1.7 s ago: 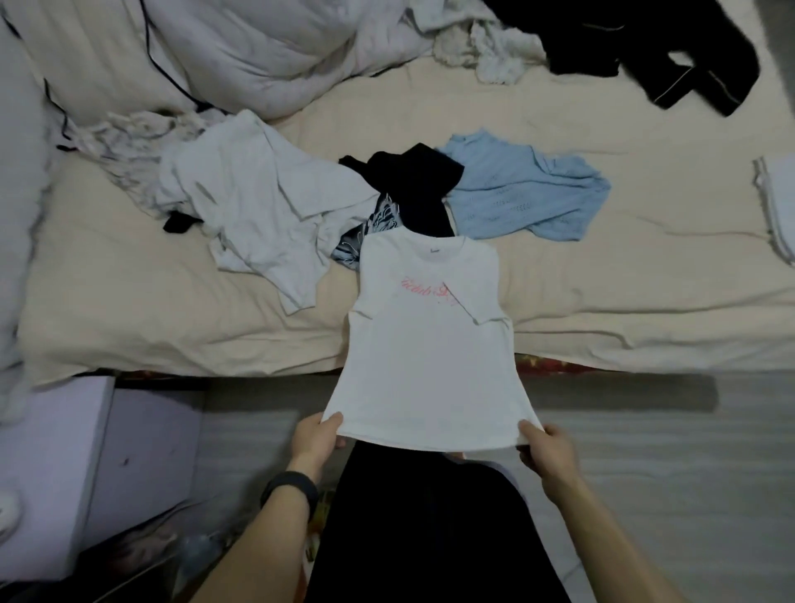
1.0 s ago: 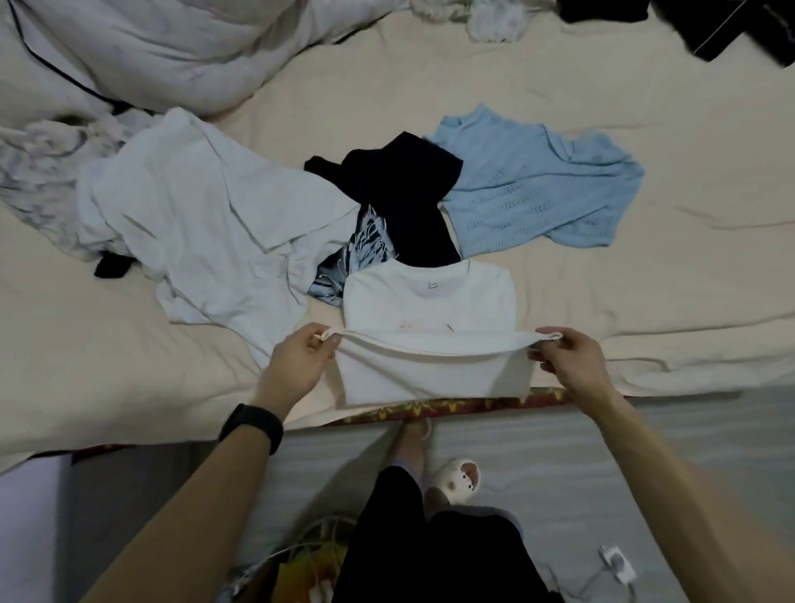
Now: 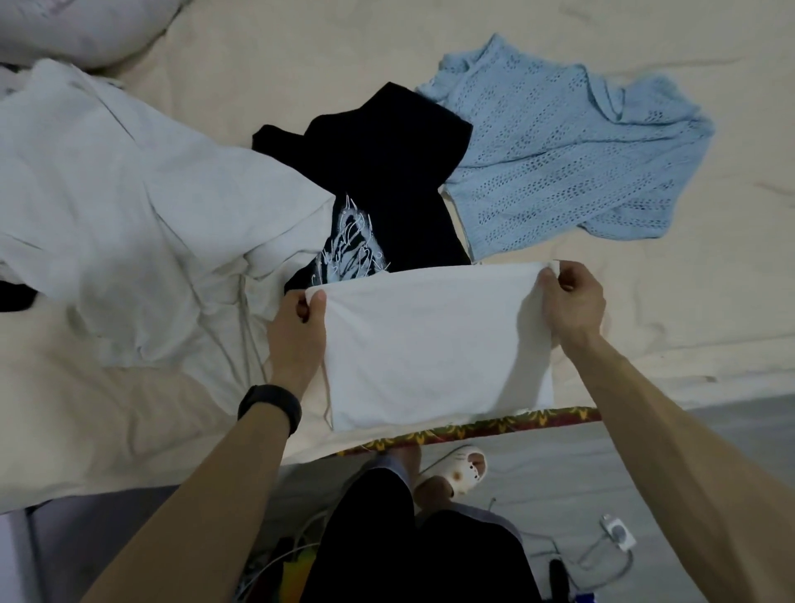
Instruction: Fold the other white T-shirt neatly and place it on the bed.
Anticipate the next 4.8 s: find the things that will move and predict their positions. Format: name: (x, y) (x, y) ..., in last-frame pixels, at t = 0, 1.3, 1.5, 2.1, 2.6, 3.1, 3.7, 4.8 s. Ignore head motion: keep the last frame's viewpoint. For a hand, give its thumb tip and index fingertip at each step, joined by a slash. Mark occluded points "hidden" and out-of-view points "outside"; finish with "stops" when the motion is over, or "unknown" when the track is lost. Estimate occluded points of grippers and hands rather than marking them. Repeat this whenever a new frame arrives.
white T-shirt with pink lettering: (437, 348) (433, 346) (433, 346) (453, 347) (440, 350) (392, 356) (360, 366) (377, 353)
left hand: (315, 294)/(309, 314) (454, 369)/(444, 329) (519, 427)/(517, 391) (541, 412)/(536, 405) (533, 411)/(534, 409) (411, 437)/(414, 442) (331, 421)/(339, 417) (315, 312)/(314, 310)
right hand: (549, 269)/(547, 271) (543, 397)/(554, 404) (578, 375)/(579, 375) (603, 357)/(605, 308) (517, 298)/(522, 308) (443, 304)/(446, 295) (308, 329)/(330, 320) (429, 375)/(439, 381)

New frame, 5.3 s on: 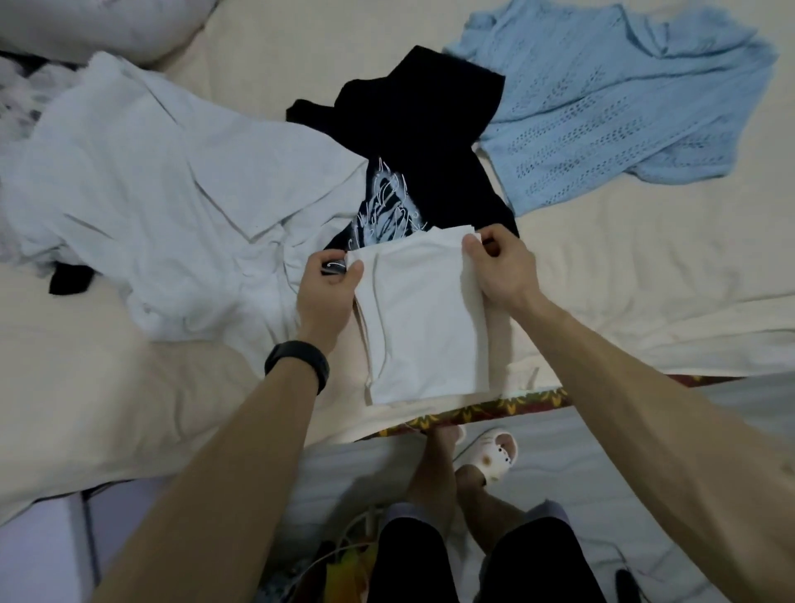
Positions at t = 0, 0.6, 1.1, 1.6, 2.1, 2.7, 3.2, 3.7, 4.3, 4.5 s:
white T-shirt with pink lettering: (422, 315) (421, 317) (428, 336) (432, 349) (520, 332) hidden hidden hidden outside outside
left hand: (357, 261)/(344, 256) (401, 377)/(383, 378) (402, 410)/(379, 405) (466, 281)/(478, 274) (480, 254)/(478, 244) unknown
right hand: (468, 235)/(474, 248) (474, 379)/(478, 389) (498, 393)/(500, 403) (484, 373)/(487, 372) (594, 381)/(598, 391) unknown

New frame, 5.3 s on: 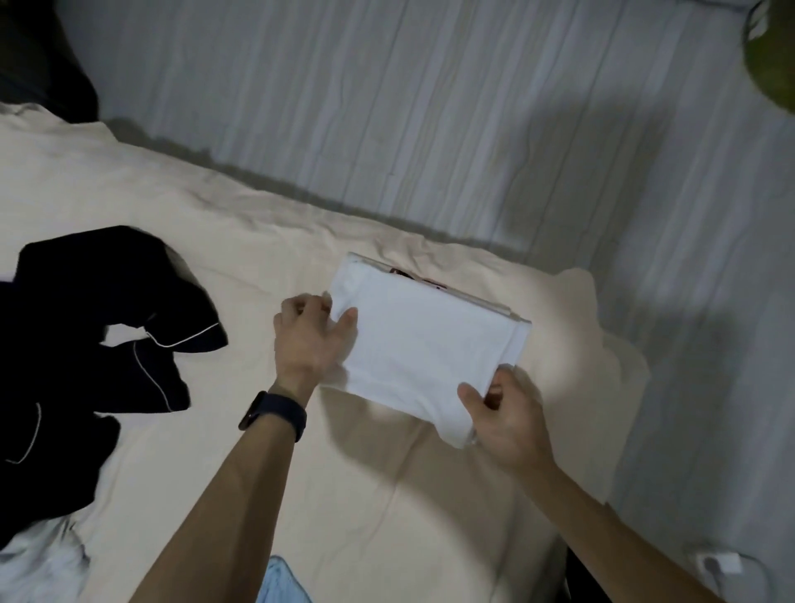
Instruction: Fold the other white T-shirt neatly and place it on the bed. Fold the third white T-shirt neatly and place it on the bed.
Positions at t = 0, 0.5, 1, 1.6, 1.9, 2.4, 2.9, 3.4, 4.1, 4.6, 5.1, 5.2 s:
white T-shirt with pink lettering: (422, 351) (420, 349) (398, 347) stops
left hand: (349, 310)/(330, 310) (346, 308)/(320, 297) (410, 341)/(406, 296) (283, 596)/(256, 532) outside outside outside outside outside outside outside unknown
right hand: (463, 387)/(482, 397) (467, 404)/(490, 395) (438, 387)/(453, 330) outside/(414, 566) outside unknown

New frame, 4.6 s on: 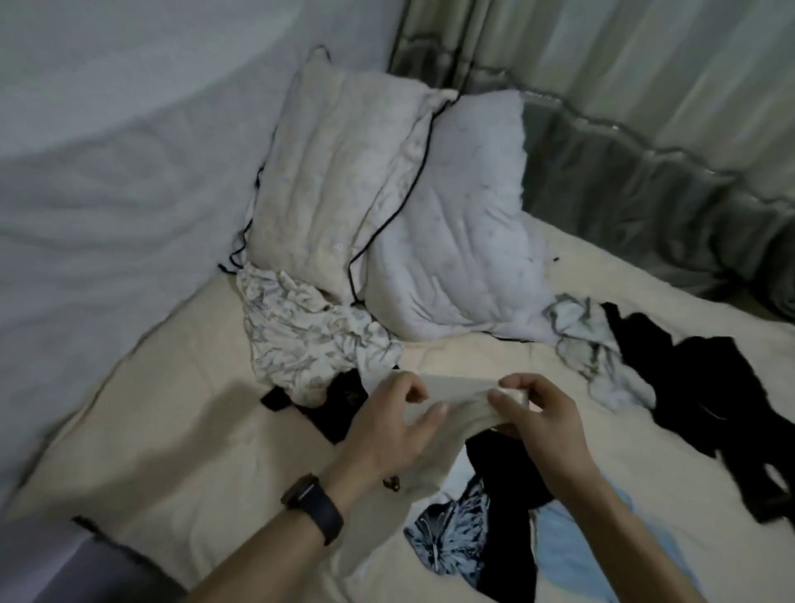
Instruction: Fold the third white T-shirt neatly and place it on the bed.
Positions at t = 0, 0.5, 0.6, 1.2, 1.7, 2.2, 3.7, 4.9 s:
white T-shirt with bear print: (422, 454) (600, 572) (632, 591) outside outside outside outside outside
left hand: (444, 404)/(426, 399) (593, 579)/(562, 574) (610, 558)/(611, 559) outside unknown
right hand: (492, 396)/(501, 392) outside outside outside outside unknown

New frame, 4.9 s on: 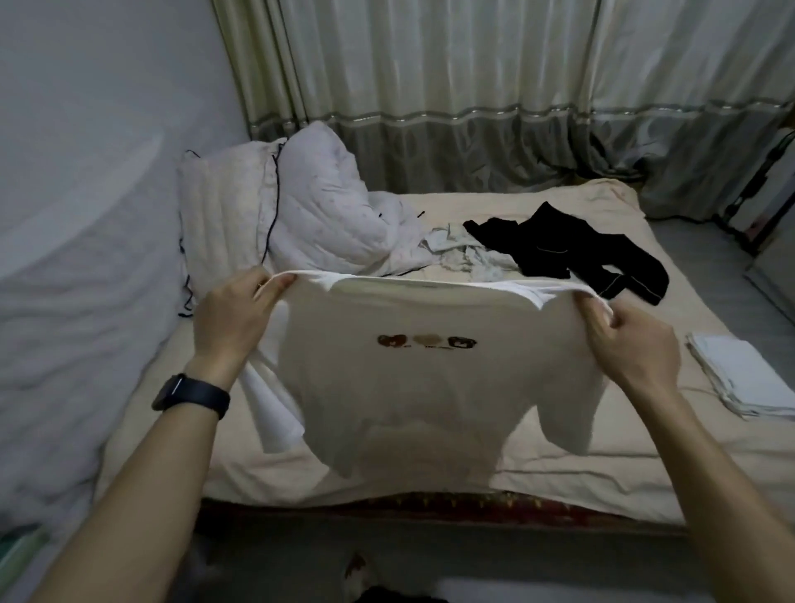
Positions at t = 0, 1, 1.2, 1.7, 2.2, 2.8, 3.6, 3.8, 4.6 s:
white T-shirt with bear print: (429, 392) (410, 345) (412, 345) (415, 374) (416, 387) (417, 404) (416, 396) (416, 396) (475, 354)
left hand: (285, 274)/(263, 299) (346, 260)/(331, 275) (361, 266)/(352, 273) (371, 402)/(363, 405) (347, 460)/(340, 463) (310, 492)/(300, 494) (406, 403)/(404, 383) (414, 384)/(406, 382) (528, 318)/(520, 320)
right hand: (589, 295)/(615, 340) (495, 262)/(513, 275) (477, 272)/(493, 278) (462, 418)/(477, 412) (491, 466)/(502, 472) (524, 501)/(530, 511) (463, 406)/(476, 391) (475, 378)/(488, 382) (534, 346)/(539, 349)

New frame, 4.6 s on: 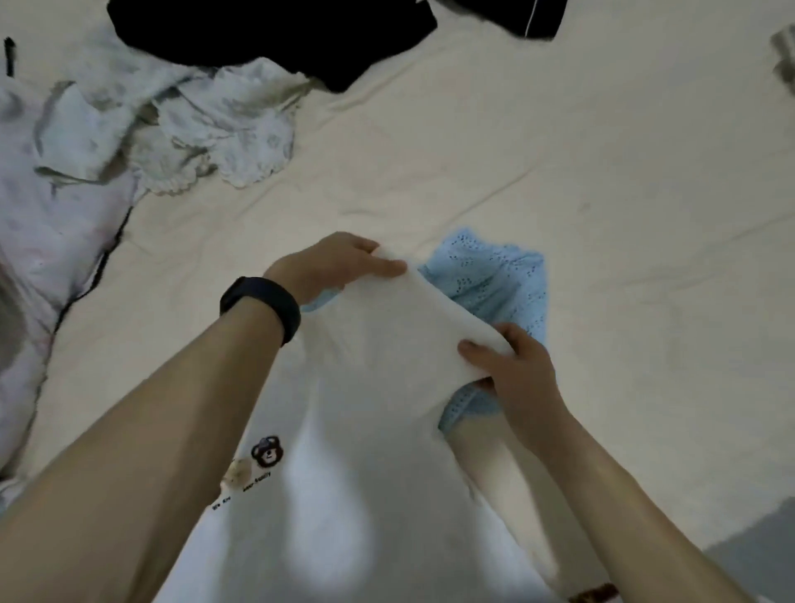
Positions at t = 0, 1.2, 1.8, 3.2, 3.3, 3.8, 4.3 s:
white T-shirt with bear print: (342, 497) (280, 583) (299, 566) (299, 539) stops
left hand: (406, 266)/(393, 270) (210, 471)/(227, 438) (311, 319)/(283, 345) (353, 477)/(299, 438) (378, 482)/(303, 437) (282, 541)/(253, 504) outside
right hand: (459, 346)/(473, 345) (375, 546)/(368, 521) (419, 432)/(433, 442) (301, 465)/(307, 447) (289, 431)/(283, 384) (331, 471)/(321, 424) (76, 559)/(35, 520)

